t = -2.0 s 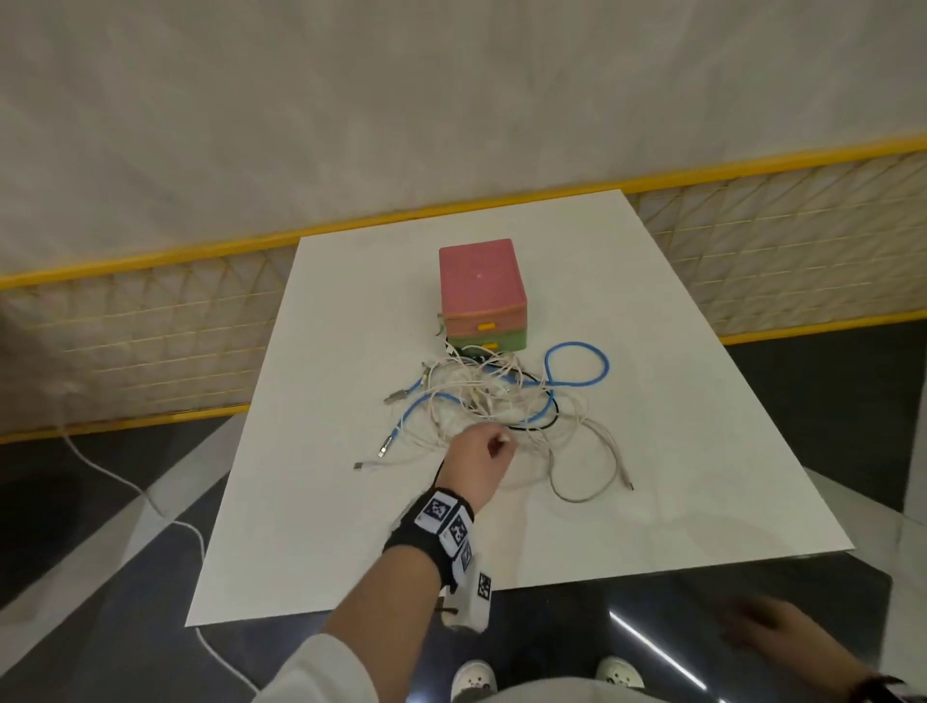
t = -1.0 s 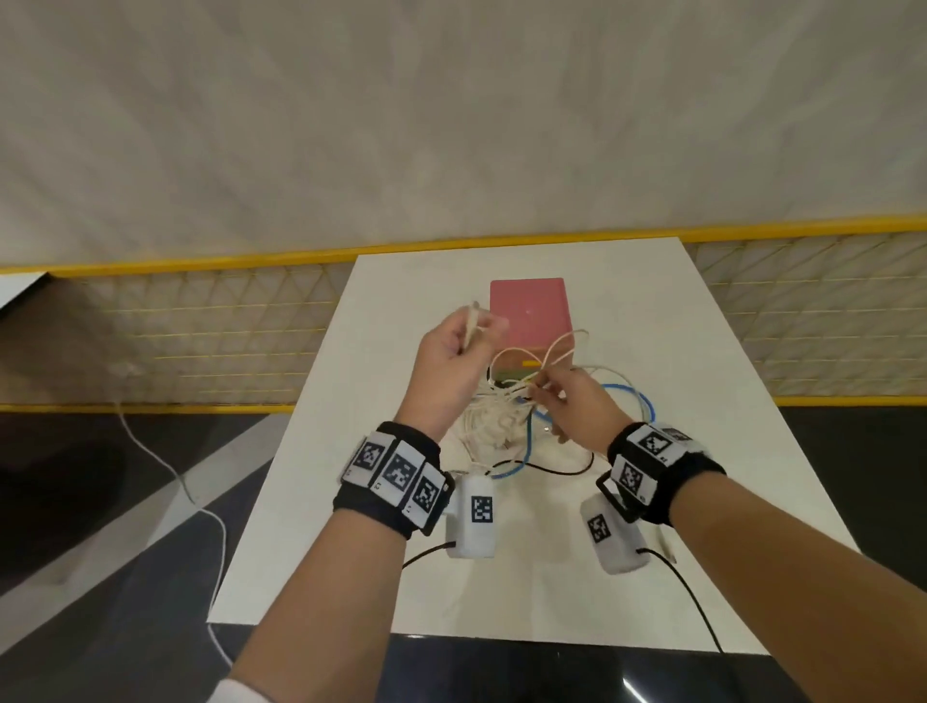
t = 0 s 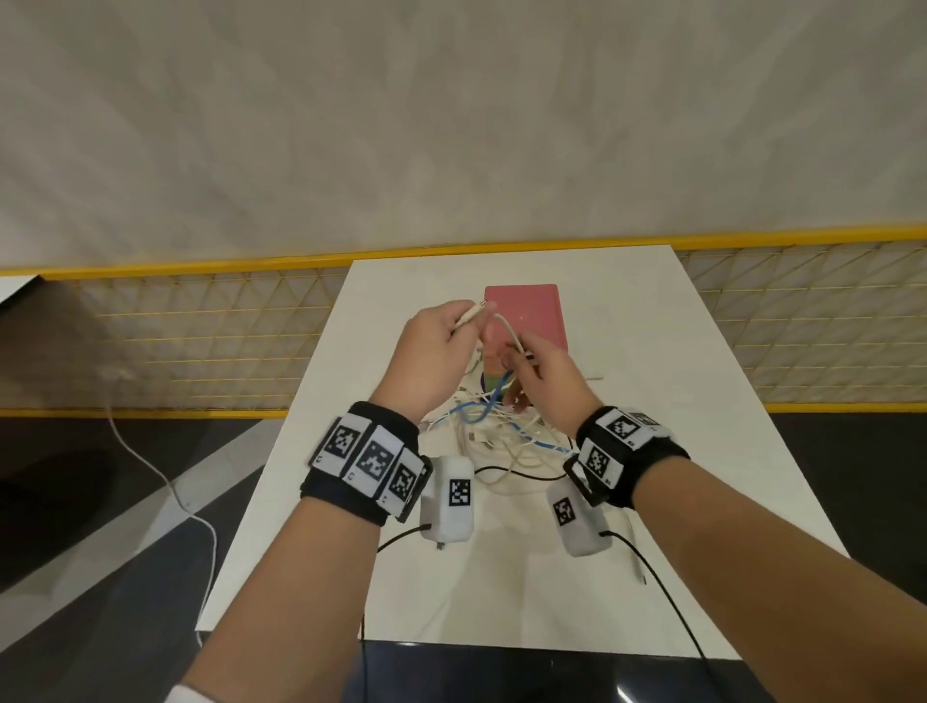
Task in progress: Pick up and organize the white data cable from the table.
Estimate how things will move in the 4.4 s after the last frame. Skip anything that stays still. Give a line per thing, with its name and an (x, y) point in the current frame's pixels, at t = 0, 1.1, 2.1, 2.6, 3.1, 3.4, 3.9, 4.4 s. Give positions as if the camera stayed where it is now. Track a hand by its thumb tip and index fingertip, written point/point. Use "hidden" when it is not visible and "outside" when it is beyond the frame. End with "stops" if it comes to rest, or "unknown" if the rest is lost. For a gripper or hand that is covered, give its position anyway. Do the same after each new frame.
thick white data cable: (510, 330) (466, 302) (500, 315) (462, 301) (473, 266) (417, 316) (420, 300) (431, 301)
left hand: (491, 303)/(486, 343) (525, 385)/(530, 341) (520, 327)/(508, 323) (424, 251)/(439, 268) (411, 249)/(422, 263) (520, 348)/(512, 343) (497, 371)/(492, 374) (516, 309)/(521, 323)
right hand: (507, 348)/(499, 356) (543, 389)/(519, 375) (521, 342)/(507, 347) (548, 364)/(548, 370) (531, 352)/(519, 368) (501, 320)/(482, 321) (544, 282)/(523, 284) (522, 347)/(511, 327)

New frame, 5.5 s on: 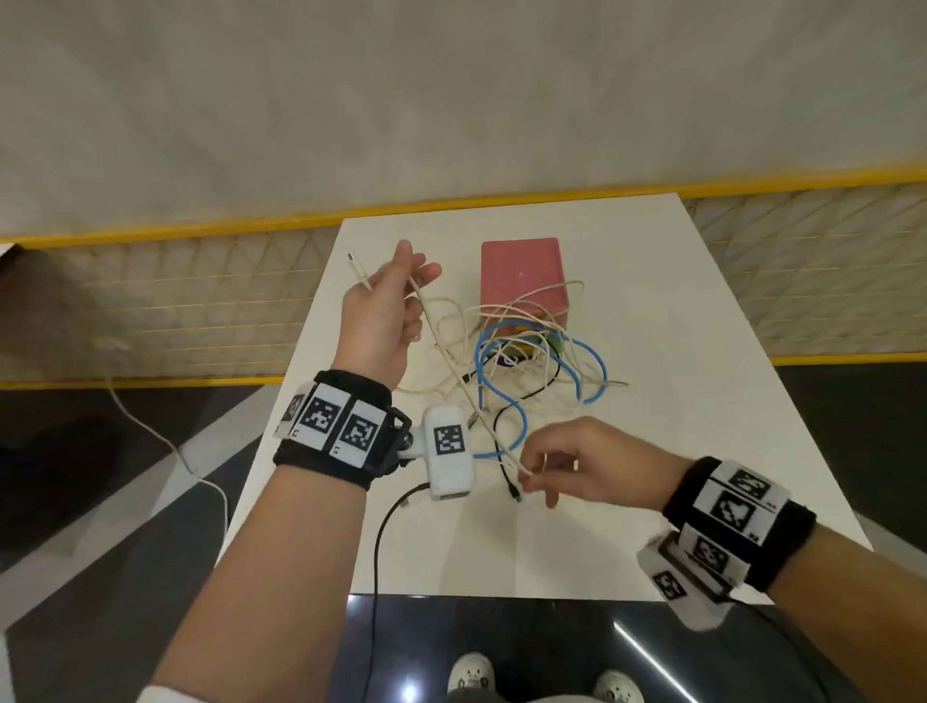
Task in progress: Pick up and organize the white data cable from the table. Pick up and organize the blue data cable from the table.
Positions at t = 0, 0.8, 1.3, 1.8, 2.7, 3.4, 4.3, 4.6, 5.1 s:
thick white data cable: (456, 377) (481, 652) (482, 549) (465, 593) (471, 625) (494, 639) (409, 478) (412, 609) (406, 593)
blue data cable: (507, 341) (507, 341) (507, 341) (507, 341) (507, 341) (507, 341) (486, 361) (513, 370) (488, 407)
left hand: (403, 249)/(422, 263) (474, 392)/(478, 472) (318, 307)/(336, 388) (454, 396)/(447, 448) (319, 367)/(361, 432) (459, 453)/(473, 494) (416, 389)/(438, 392) (448, 346)/(467, 372) (387, 277)/(387, 339)
right hand: (525, 480)/(536, 479) (481, 479)/(451, 481) (516, 573)/(513, 602) (528, 578)/(475, 526) (555, 671)/(491, 692) (446, 550)/(453, 550) (491, 418)/(486, 413) (469, 395)/(461, 391) (502, 397)/(507, 415)

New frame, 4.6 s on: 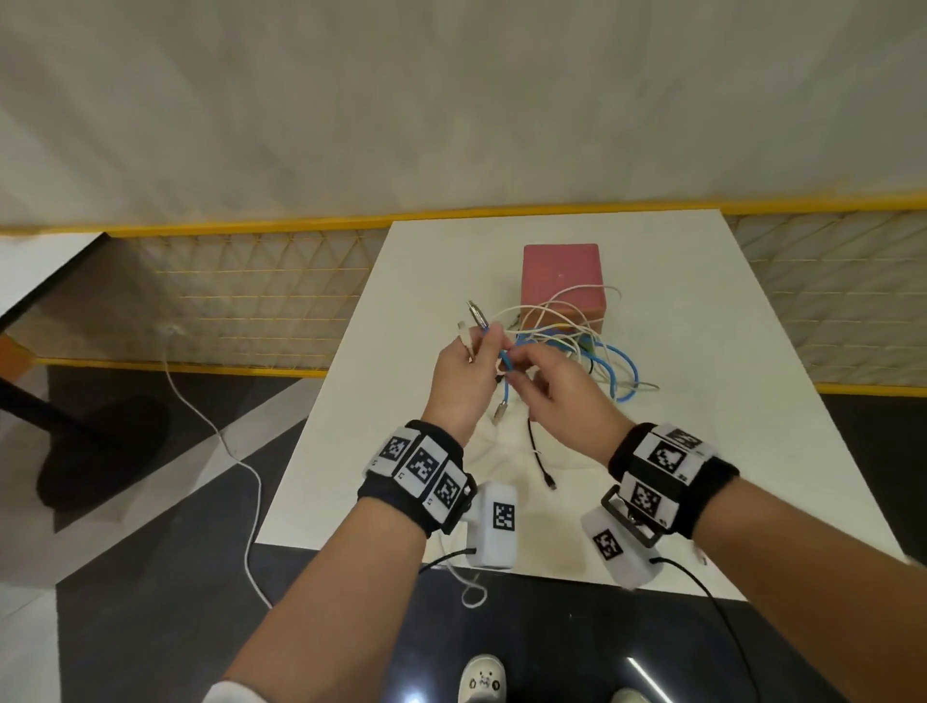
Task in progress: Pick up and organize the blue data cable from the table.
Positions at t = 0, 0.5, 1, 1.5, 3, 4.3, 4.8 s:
thick white data cable: (449, 558) (449, 533) (435, 531) hidden (429, 519) (478, 667) (485, 608)
blue data cable: (558, 341) (534, 372) (531, 270) (484, 266) (483, 243) (488, 519) (502, 542)
left hand: (495, 325)/(511, 350) (449, 255)/(446, 308) (485, 250)/(492, 285) (536, 280)/(534, 251) (444, 218)/(443, 259) (508, 290)/(536, 344) (469, 290)/(492, 349)
right hand: (511, 371)/(503, 368) (540, 380)/(543, 397) (546, 295)/(547, 313) (543, 289)/(545, 308) (600, 261)/(593, 256) (480, 524)/(466, 529) (496, 603)/(490, 609)

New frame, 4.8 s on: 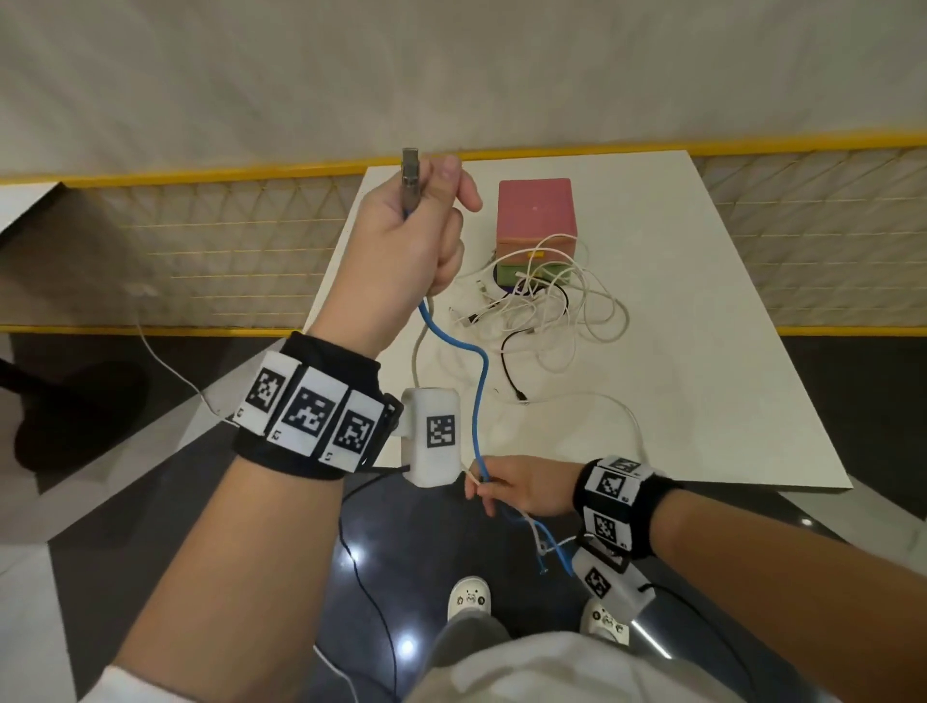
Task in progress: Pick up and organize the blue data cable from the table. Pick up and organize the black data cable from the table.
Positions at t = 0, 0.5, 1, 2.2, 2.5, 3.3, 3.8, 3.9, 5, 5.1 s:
thick white data cable: (466, 467) (419, 512) (435, 368) (474, 456) (482, 343) (384, 437) (381, 444) (380, 445) (418, 398) (419, 387)
blue data cable: (479, 399) (458, 369) (436, 404) (500, 374) (496, 341) (430, 421) (403, 427) (400, 428) (438, 384) (430, 373)
thin white data cable: hidden hidden (564, 393) (520, 321) (503, 310) (487, 250) (490, 219) (484, 220) (522, 168) (491, 160)
left hand: (444, 160)/(466, 211) (467, 215)/(468, 267) (445, 249)/(472, 270) (522, 233)/(528, 276) (492, 185)/(512, 214) (412, 175)/(406, 189) (428, 170)/(422, 195) (402, 172)/(399, 193) (473, 126)/(468, 151) (416, 79)/(423, 111)
right hand: (478, 486)/(473, 494) (447, 388)/(445, 403) (618, 403)/(595, 409) (530, 327)/(528, 353) (511, 321)/(513, 347) (525, 281)/(529, 312) (526, 239)/(523, 263) (528, 237)/(526, 258) (524, 177)/(523, 197) (545, 209)/(545, 222)

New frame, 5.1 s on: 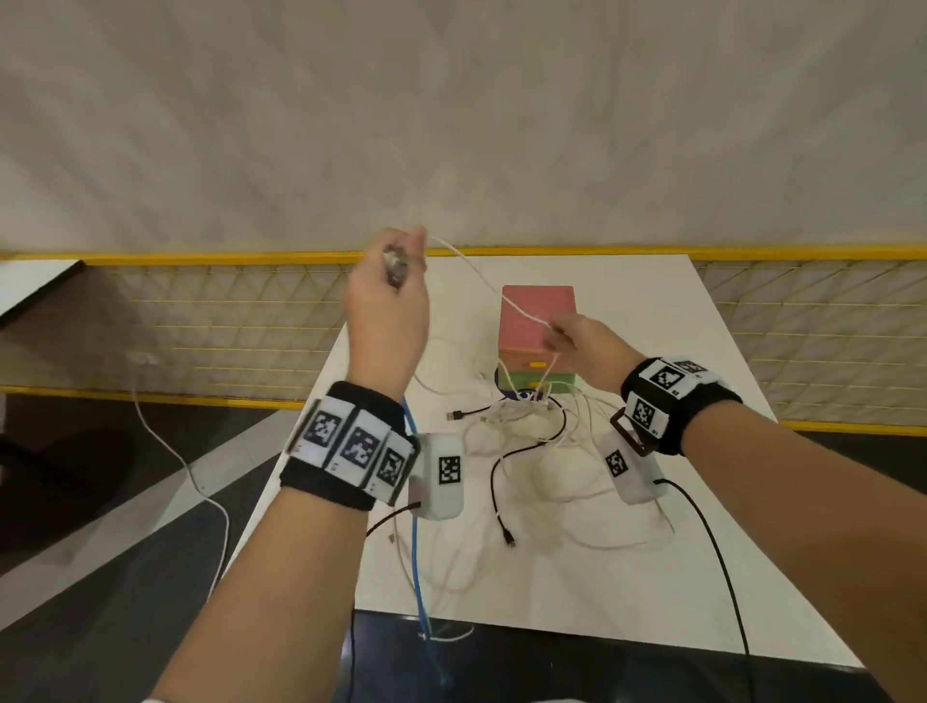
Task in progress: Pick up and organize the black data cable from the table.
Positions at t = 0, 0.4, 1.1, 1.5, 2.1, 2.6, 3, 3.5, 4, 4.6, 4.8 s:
thick white data cable: (401, 562) (395, 588) hidden hidden (434, 522) (413, 563) (363, 544) (410, 514) (406, 633) (382, 623) (401, 622)
blue data cable: (414, 544) (421, 569) (395, 551) (432, 628) (473, 586) (418, 601) (360, 582) (402, 537) (428, 555) (416, 608) (429, 609)
thin white data cable: (492, 287) (497, 301) (509, 534) outside (499, 699) outside (424, 695) (453, 681) (477, 659) (466, 685) (457, 699)
white data cable: hidden hidden (614, 568) (614, 568) (614, 568) (614, 568) (511, 531) (406, 492) (478, 405) (525, 380) (542, 357)
left hand: (416, 232)/(422, 261) (511, 307)/(494, 296) (513, 458)/(498, 479) (526, 491)/(529, 515) (424, 362)/(431, 410) (420, 421)/(423, 462) (375, 415)/(358, 459) (436, 383)/(432, 405) (449, 334)/(451, 351) (470, 342)/(455, 290) (534, 345)/(517, 364)
right hand: (548, 336)/(548, 349) (504, 297)/(491, 298) (504, 562)/(509, 576) (540, 659)/(535, 587) (503, 619)/(500, 631) (454, 579)/(449, 570) (456, 539)/(447, 541) (457, 477)/(456, 480) (538, 407)/(537, 421) (560, 381)/(562, 409) (564, 348)/(565, 379)

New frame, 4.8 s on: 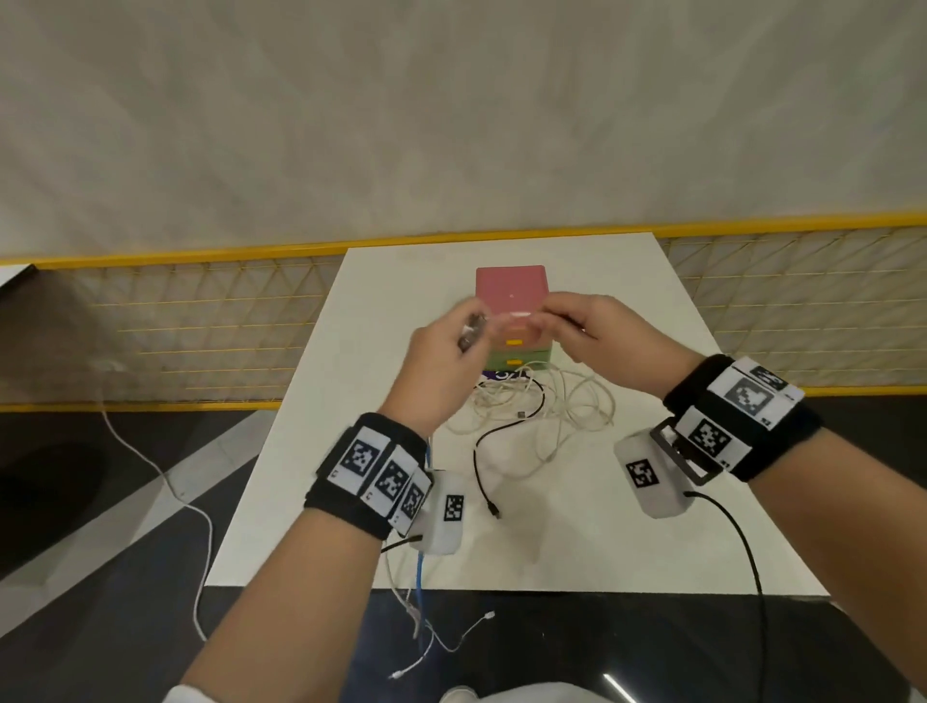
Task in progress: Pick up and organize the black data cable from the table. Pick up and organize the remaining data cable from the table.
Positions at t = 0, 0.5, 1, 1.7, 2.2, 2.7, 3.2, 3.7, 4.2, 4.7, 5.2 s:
thick white data cable: (394, 583) (405, 591) (414, 572) (439, 573) (458, 574) (457, 510) (413, 543) (367, 512) (402, 607) (402, 539) (383, 547)
blue data cable: (420, 568) (429, 568) (441, 558) (434, 550) (493, 593) (476, 542) (431, 543) (386, 521) (420, 500) (400, 430) (387, 438)
thin white data cable: (452, 646) (489, 625) (486, 631) (481, 677) (494, 678) (511, 619) (488, 656) (439, 638) (459, 614) (460, 599) (458, 589)
white data cable: (514, 315) (522, 319) (520, 291) outside outside (493, 567) (429, 562) (369, 511) (414, 478) (402, 404) (393, 419)
black data cable: (521, 420) (521, 420) (521, 420) (521, 420) (521, 420) (521, 420) (522, 429) (529, 418) (494, 386) (453, 401) (437, 298)
left hand: (508, 312)/(492, 332) (524, 328)/(526, 310) (507, 306)/(493, 240) (529, 457)/(525, 466) (511, 398)/(505, 435) (418, 340)/(431, 343) (434, 378)/(418, 421) (415, 378)/(408, 386) (454, 357)/(450, 390) (372, 259)/(367, 292) (406, 270)/(409, 312)
right hand: (536, 315)/(539, 344) (535, 321)/(544, 346) (552, 307)/(551, 335) (522, 592)/(512, 589) (454, 498)/(451, 511) (536, 597)/(499, 559) (491, 507)/(463, 513) (449, 446)/(444, 446) (462, 414)/(451, 421) (479, 415)/(474, 433) (482, 339)/(479, 350)

